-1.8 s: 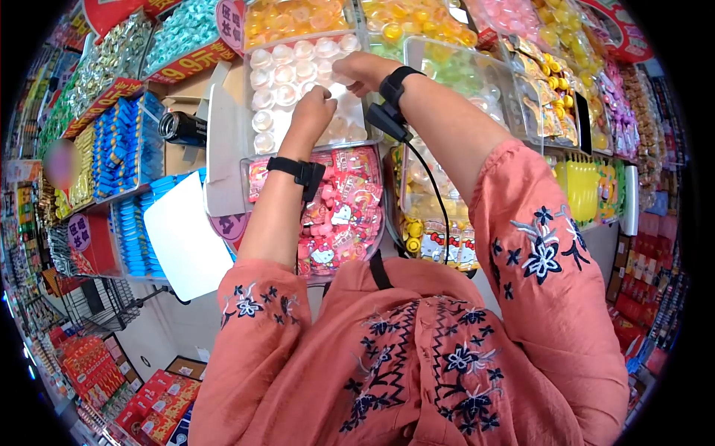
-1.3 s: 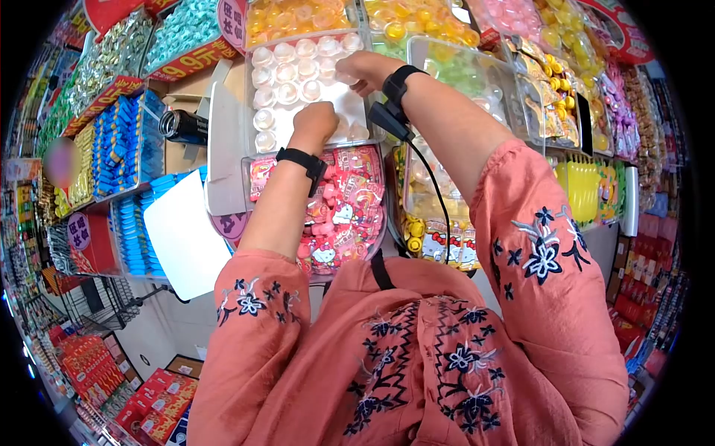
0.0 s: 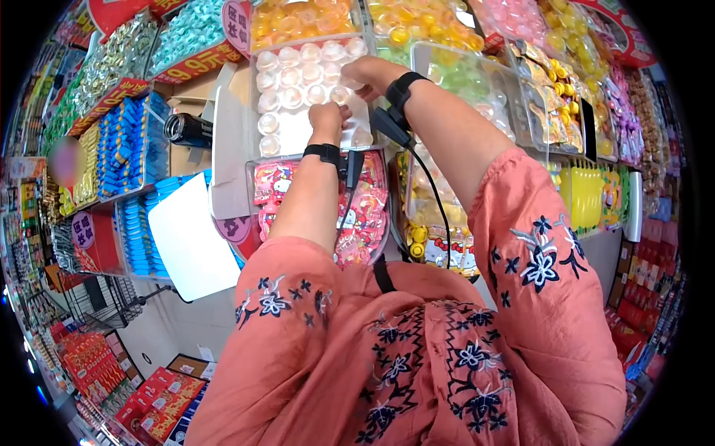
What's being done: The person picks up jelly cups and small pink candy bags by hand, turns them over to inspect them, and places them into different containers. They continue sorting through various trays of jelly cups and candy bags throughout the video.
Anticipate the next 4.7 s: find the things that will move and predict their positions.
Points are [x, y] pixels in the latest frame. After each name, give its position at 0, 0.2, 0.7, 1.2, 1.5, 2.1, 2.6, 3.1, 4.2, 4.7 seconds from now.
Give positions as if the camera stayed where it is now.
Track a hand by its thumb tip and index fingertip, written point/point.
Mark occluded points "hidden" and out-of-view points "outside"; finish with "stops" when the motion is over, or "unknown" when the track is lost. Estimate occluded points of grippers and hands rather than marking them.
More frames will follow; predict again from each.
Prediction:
left hand: [334, 101]/[339, 103] [337, 102]/[341, 104] [337, 100]/[343, 105] [345, 89]/[328, 79] [358, 81]/[346, 77] [334, 97]/[343, 100] [340, 99]/[345, 106] [340, 91]/[346, 96] [339, 102]/[345, 107] [339, 109]/[338, 114]

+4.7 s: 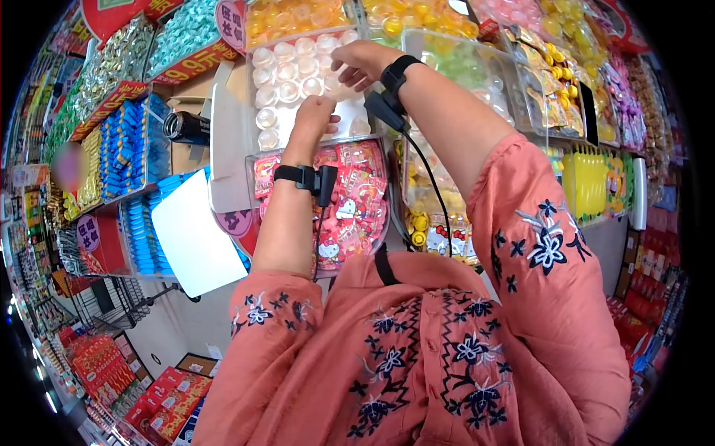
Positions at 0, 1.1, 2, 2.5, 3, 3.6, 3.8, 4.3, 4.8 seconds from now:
pale pink jelly cup: hidden hidden hidden hidden [447, 138] [436, 153] [429, 153] [345, 106] [344, 101]
left hand: [334, 100]/[334, 105] [343, 119]/[352, 107] [368, 122]/[372, 115] [382, 151]/[386, 144] [429, 138]/[433, 124] [426, 145]/[434, 128] [416, 144]/[426, 129] [333, 102]/[343, 99] [342, 98]/[344, 98]
right hand: [328, 57]/[333, 70] [449, 147]/[433, 148] [439, 160]/[436, 146] [439, 159]/[444, 157] [472, 142]/[468, 148] [453, 170]/[447, 172] [447, 169]/[444, 172] [447, 140]/[434, 151] [425, 112]/[413, 115]

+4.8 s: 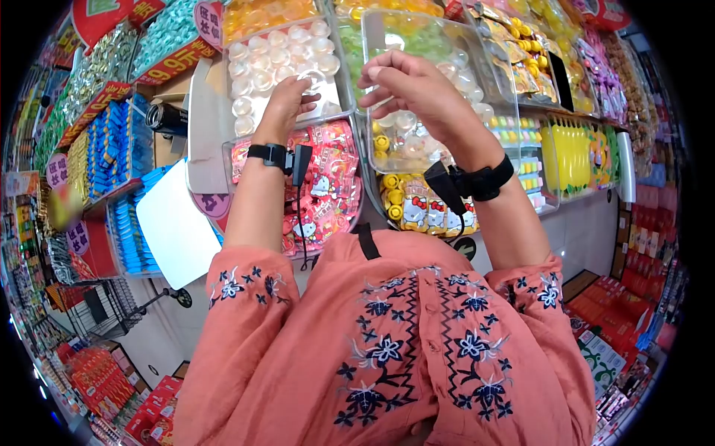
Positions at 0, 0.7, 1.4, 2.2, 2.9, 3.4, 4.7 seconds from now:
pale pink jelly cup: [312, 83] [326, 87] [329, 85] stops
left hand: [310, 79]/[312, 79] [328, 83]/[327, 86] [327, 83]/[328, 88] [335, 84]/[328, 98] [330, 89]/[324, 94] [417, 102]/[411, 95] [465, 123]/[453, 116]
right hand: [374, 68]/[366, 75] [403, 92]/[395, 95] [402, 95]/[394, 99] [406, 102]/[397, 106] [444, 118]/[438, 114] [459, 116]/[450, 109] [508, 128]/[496, 118]

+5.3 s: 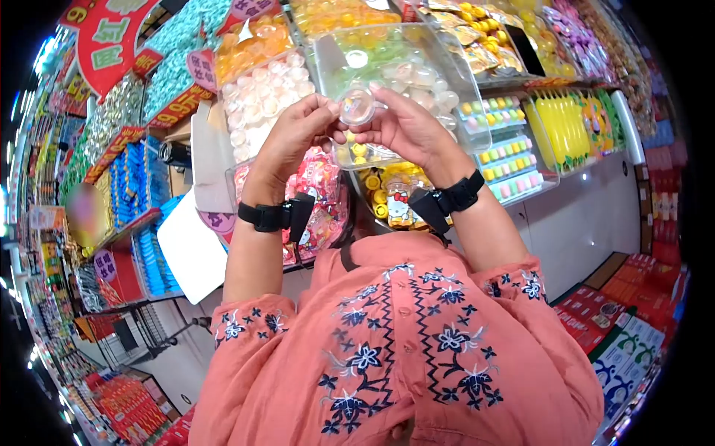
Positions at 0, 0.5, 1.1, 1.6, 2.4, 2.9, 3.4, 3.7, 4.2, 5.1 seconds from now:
pale pink jelly cup: [356, 107] [332, 114] [350, 113] [349, 114] [345, 113] [340, 107] [289, 87] hidden hidden hidden
left hand: [336, 105]/[338, 112] [265, 111]/[270, 115] [288, 125]/[282, 125] [311, 120]/[297, 119] [312, 124]/[306, 131] [307, 129]/[304, 130] [308, 128]/[305, 124] [307, 127]/[305, 123] [307, 126]/[305, 119] [303, 117]/[304, 119]
right hand: [375, 88]/[356, 97] [341, 92]/[327, 104] [361, 92]/[346, 101] [359, 93]/[345, 101] [352, 93]/[341, 100] [342, 89]/[335, 98] [279, 89]/[285, 73] [284, 97]/[289, 91] [295, 107]/[301, 100] [292, 102]/[300, 106]

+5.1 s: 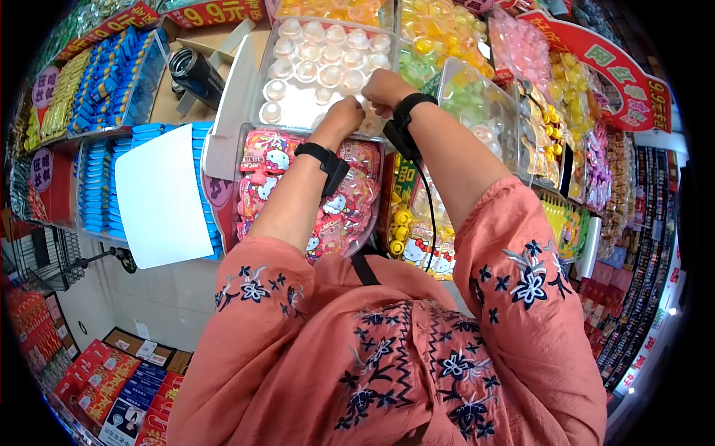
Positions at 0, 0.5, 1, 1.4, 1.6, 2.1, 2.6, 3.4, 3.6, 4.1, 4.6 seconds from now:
left hand: [364, 111]/[359, 111] [327, 117]/[320, 110] [317, 106]/[313, 107] [357, 102]/[356, 115] [355, 110]/[352, 114] [367, 114]/[358, 112] [337, 96]/[329, 96] [429, 110]/[414, 101] [527, 148]/[507, 124] [500, 155]/[512, 138] [482, 160]/[492, 141]
right hand: [369, 92]/[372, 100] [369, 89]/[373, 99] [368, 91]/[373, 99] [367, 88]/[373, 97] [366, 87]/[373, 97] [365, 85]/[374, 95] [353, 54]/[355, 67] [536, 185]/[524, 178] [536, 198]/[527, 188] [537, 229]/[530, 217] [534, 229]/[526, 218]

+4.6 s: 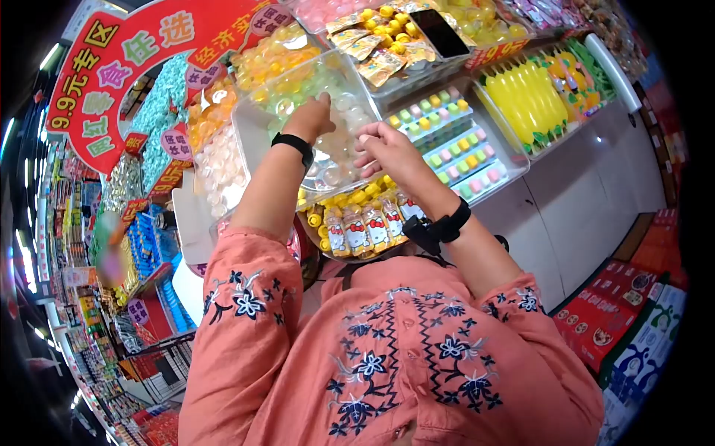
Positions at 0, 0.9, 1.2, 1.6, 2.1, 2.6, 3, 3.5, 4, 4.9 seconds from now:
pale pink jelly cup: hidden [303, 117] [259, 146] [217, 203] [226, 218] [220, 193] [243, 184] [247, 185] [248, 186] [243, 190]
left hand: [329, 126]/[328, 104] [311, 119]/[298, 104] [238, 130]/[271, 139] [205, 192]/[226, 204] [216, 217]/[222, 213] [224, 188]/[227, 189] [243, 181]/[245, 185] [246, 180]/[248, 183] [246, 180]/[251, 184] [240, 182]/[245, 186]
right hand: [363, 139]/[357, 137] [331, 135]/[328, 136] [284, 155]/[286, 139] [215, 211]/[214, 197] [220, 217]/[231, 209] [217, 204]/[223, 188] [225, 199]/[231, 186] [231, 197]/[236, 186] [234, 195]/[240, 185] [249, 164]/[255, 157]

